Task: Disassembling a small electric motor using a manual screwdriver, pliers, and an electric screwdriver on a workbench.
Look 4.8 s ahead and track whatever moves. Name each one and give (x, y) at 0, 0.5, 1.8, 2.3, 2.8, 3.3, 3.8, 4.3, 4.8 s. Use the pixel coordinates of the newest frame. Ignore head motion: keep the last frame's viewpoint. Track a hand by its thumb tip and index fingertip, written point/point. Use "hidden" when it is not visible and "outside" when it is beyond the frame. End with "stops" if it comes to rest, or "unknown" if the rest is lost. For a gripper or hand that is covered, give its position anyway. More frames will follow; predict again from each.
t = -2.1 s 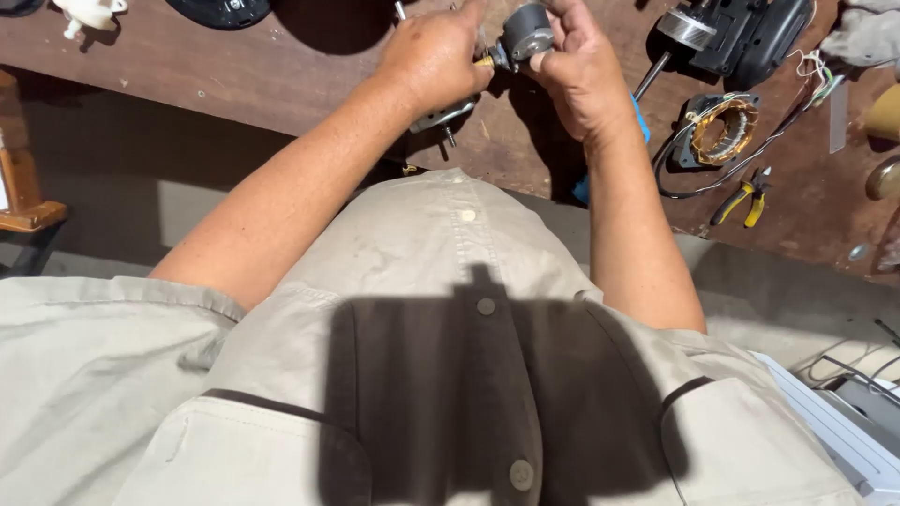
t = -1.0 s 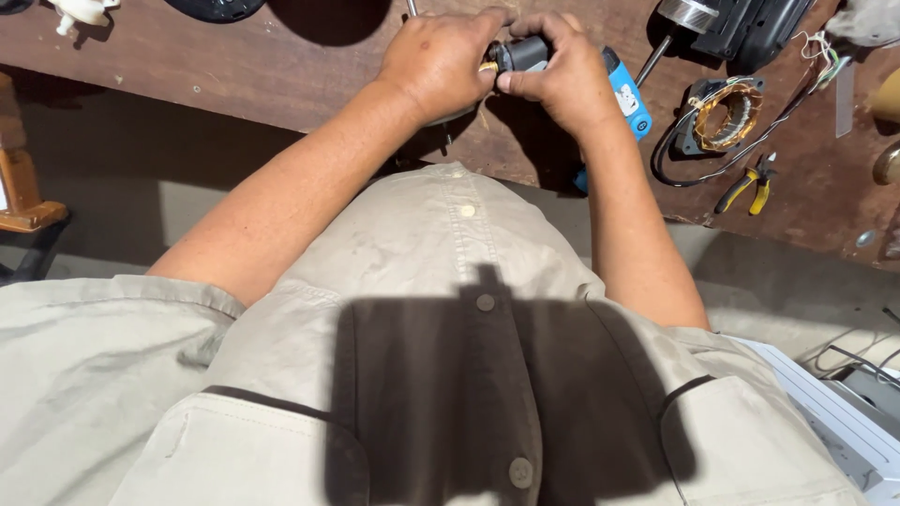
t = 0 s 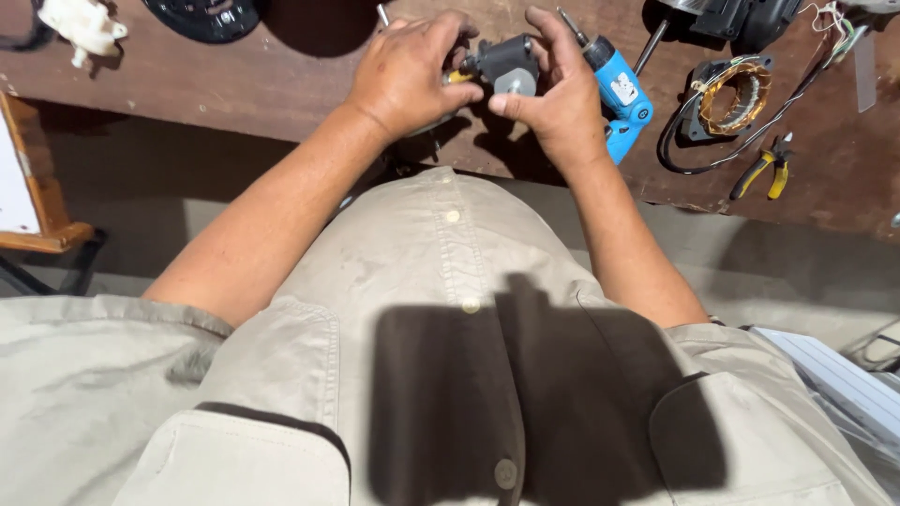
small black gear motor with link arm: (508, 66) (481, 75) (420, 79) (443, 74) (494, 144) (460, 95) stops
silver motor housing with shaft: (439, 118) hidden (377, 80) (407, 89) (453, 130) (432, 82) stops
left hand: (479, 96)/(467, 35) (449, 102)/(465, 39) (403, 103)/(388, 34) (263, 102)/(256, 72) (168, 80)/(185, 55) (297, 76)/(318, 48) (280, 149)/(265, 118) (270, 215)/(254, 190) (298, 275)/(292, 268)
right hand: (489, 103)/(531, 12) (455, 117)/(494, 37) (423, 121)/(440, 36) (443, 98)/(479, 14) (462, 151)/(507, 91) (456, 157)/(519, 101) (592, 156)/(615, 112) (553, 171)/(554, 141) (406, 203)/(409, 177)

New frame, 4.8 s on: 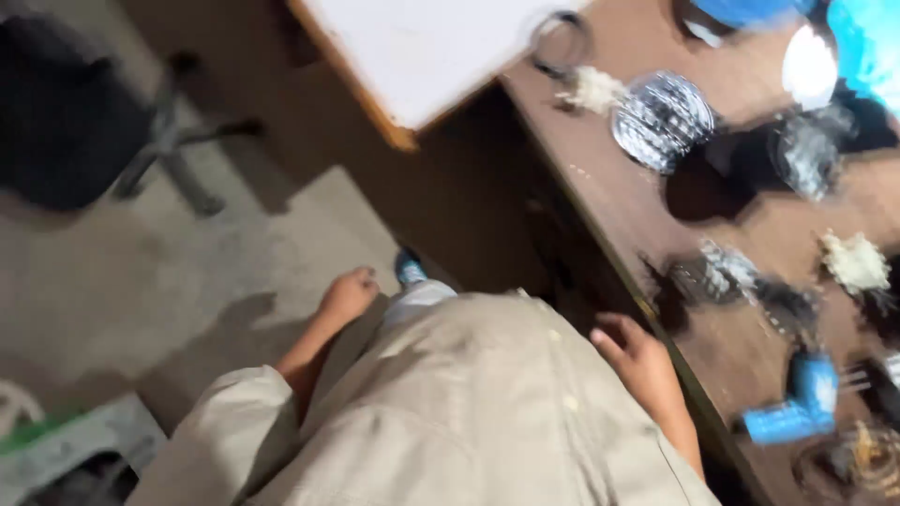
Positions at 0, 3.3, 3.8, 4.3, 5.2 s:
black and orange screwdriver: hidden hidden hidden outside (341, 217)
right hand: (589, 348)/(593, 330) (337, 21)/(344, 29) outside outside (315, 219)/(340, 196)

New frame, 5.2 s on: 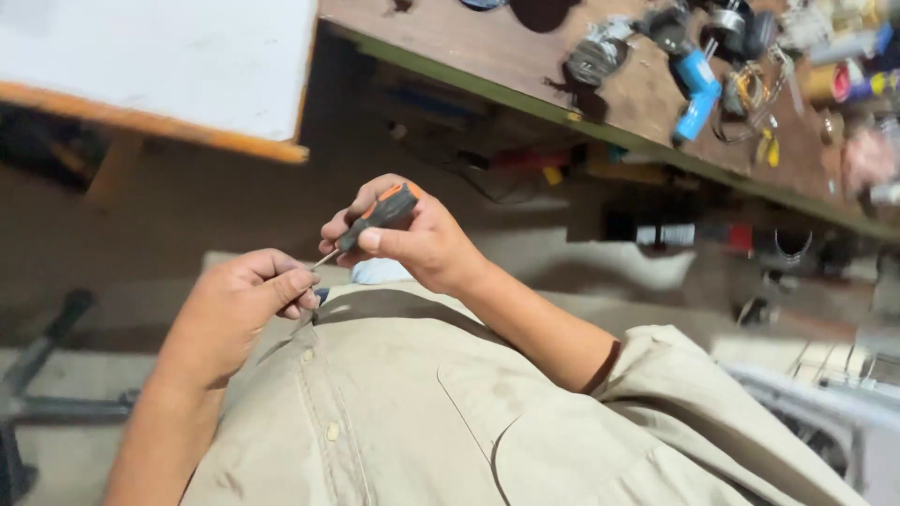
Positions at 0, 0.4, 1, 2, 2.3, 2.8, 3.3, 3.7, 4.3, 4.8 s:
small black gear motor with link arm: (664, 25) (664, 25) (639, 20) (625, 55) (628, 58) (629, 51) (627, 54) (633, 48) (632, 53) (642, 33)
black and orange screwdriver: (374, 218) (634, 143) (757, 5) outside outside outside outside outside outside (771, 8)
left hand: (306, 279)/(316, 282) (502, 142)/(501, 150) (626, 68)/(628, 30) (617, 90)/(615, 63) (618, 87)/(614, 66) (624, 87)/(618, 60) (616, 85)/(612, 61) (622, 84)/(618, 54) (626, 89)/(628, 46) (636, 70)/(641, 31)
right hand: (362, 237)/(353, 207) (631, 140)/(625, 127) (703, 26)/(713, 25) (665, 26)/(674, 20) (656, 33)/(670, 22) (667, 24)/(674, 24) (659, 23)/(664, 17) (662, 17)/(674, 15) (689, 15)/(695, 25) (735, 31)/(730, 42)

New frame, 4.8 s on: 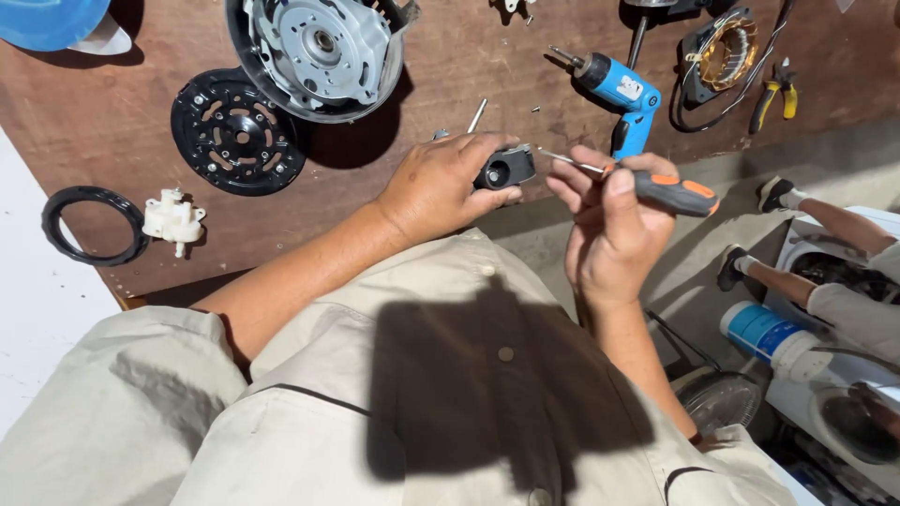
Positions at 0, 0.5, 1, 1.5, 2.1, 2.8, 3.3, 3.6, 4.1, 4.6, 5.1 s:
small black gear motor with link arm: (506, 167) (519, 170) (507, 32) (482, 46) (454, 62) stops
silver motor housing with shaft: hidden hidden (458, 174) (458, 174) (458, 174) (458, 174) (458, 174) (458, 174) (458, 174) (458, 174) (480, 158)
black and orange screwdriver: (654, 187) (689, 177) (649, 158) (568, 104) (584, 74) (594, 48) (516, 58) (522, 67) stops
left hand: (518, 198)/(516, 138) (535, 199)/(536, 135) (522, 36)/(506, 34) (444, 41)/(438, 27) (440, 125)/(433, 97) (458, 91)/(461, 92) (432, 152)/(429, 146) (455, 205)/(458, 199) (494, 207)/(495, 188) (496, 200)/(494, 195) (491, 167)/(487, 183)
right hand: (628, 168)/(635, 158) (685, 169)/(678, 150) (624, 145)/(612, 146) (545, 98)/(539, 104) (566, 78)/(557, 65) (559, 61)/(553, 55) (532, 85)/(545, 62) (520, 186)/(518, 182) (505, 192)/(505, 191) (509, 186)/(506, 169) (503, 165)/(495, 151)

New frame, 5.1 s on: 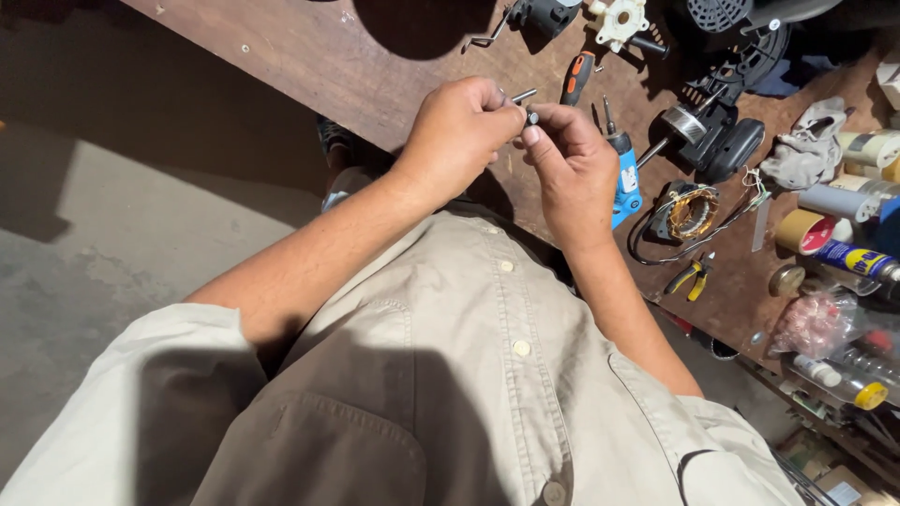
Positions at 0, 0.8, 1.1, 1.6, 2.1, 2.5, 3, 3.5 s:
silver motor housing with shaft: (512, 110) (509, 111) (504, 104) (488, 123) (497, 127) (531, 130) (485, 118) (487, 128)
left hand: (521, 117)/(506, 130) (509, 126)/(495, 133) (513, 119)/(495, 130) (510, 125)/(516, 103) (506, 127)/(516, 111) (487, 126)/(496, 111) (465, 130)/(473, 115) (513, 121)/(529, 112)
right hand: (527, 129)/(528, 113) (520, 130)/(514, 112) (511, 132)/(507, 105) (513, 127)/(504, 112) (513, 130)/(502, 123) (492, 124)/(489, 116) (582, 182)/(581, 168) (545, 177)/(540, 158)

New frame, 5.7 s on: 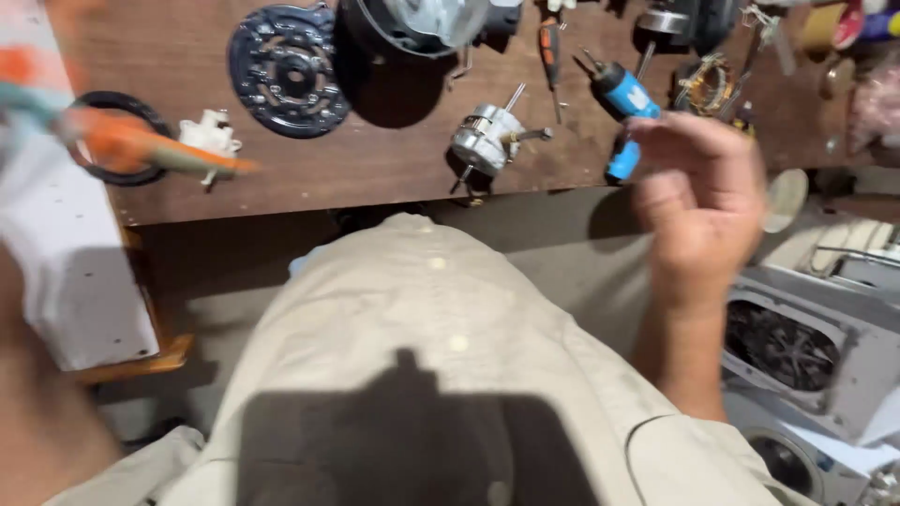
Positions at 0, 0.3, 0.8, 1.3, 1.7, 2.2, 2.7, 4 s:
silver motor housing with shaft: (487, 139) (494, 137) (502, 134) (508, 139) (508, 143) (500, 145) stops
orange long-nose pliers: (105, 129) (580, 190) (582, 221) (607, 184) (606, 189) (611, 180) (610, 171) (613, 187)
left hand: (144, 95)/(112, 71) (583, 153)/(570, 164) (529, 137)/(542, 103) (542, 139)/(554, 121) (542, 138)/(554, 120) (536, 133)/(554, 118) (534, 141)/(546, 125) (536, 133)/(547, 122)
right hand: (599, 192)/(617, 125) (538, 236)/(550, 205) (582, 235)/(561, 233) (604, 221)/(610, 200) (617, 228)/(594, 215) (645, 195)/(610, 208) (652, 178)/(615, 200) (642, 210)/(620, 221)

